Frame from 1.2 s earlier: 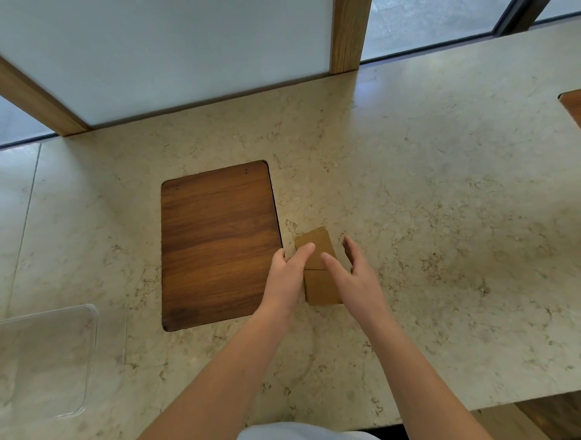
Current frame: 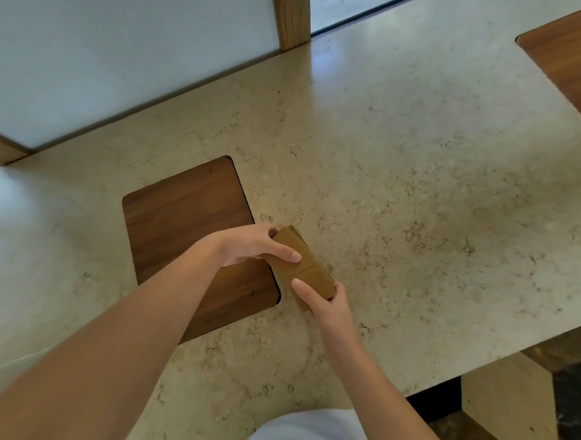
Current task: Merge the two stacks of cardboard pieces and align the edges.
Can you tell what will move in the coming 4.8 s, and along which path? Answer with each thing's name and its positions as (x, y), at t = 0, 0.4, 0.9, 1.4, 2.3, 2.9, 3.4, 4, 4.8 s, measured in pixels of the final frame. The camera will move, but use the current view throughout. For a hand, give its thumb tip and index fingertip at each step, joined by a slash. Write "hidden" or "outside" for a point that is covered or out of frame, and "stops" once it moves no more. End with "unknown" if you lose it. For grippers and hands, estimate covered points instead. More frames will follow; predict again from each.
stack of brown cardboard pieces: (300, 267) (279, 275) (267, 318) (254, 360) (255, 352) (255, 350) (255, 355) (260, 352) (238, 354)
left hand: (299, 260)/(297, 245) (274, 276)/(275, 266) (274, 362)/(243, 303) (261, 393)/(215, 334) (267, 384)/(206, 333) (260, 388)/(206, 327) (257, 392)/(210, 334) (263, 386)/(217, 332) (231, 389)/(188, 329)
right hand: (293, 283)/(314, 272) (275, 293)/(307, 258) (273, 354)/(281, 279) (265, 384)/(269, 312) (268, 382)/(273, 303) (278, 391)/(272, 296) (277, 381)/(269, 304) (277, 378)/(268, 305) (254, 396)/(256, 330)

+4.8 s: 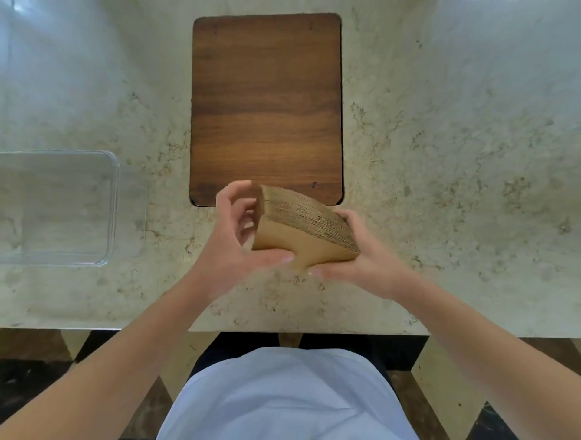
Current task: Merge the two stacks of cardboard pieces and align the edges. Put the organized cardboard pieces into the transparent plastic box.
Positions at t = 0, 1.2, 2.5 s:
stack of brown cardboard pieces: (302, 229) outside (9, 211)
left hand: (291, 256)/(257, 184) outside outside/(23, 195)
right hand: (311, 273)/(319, 217) outside/(58, 197) outside/(31, 210)

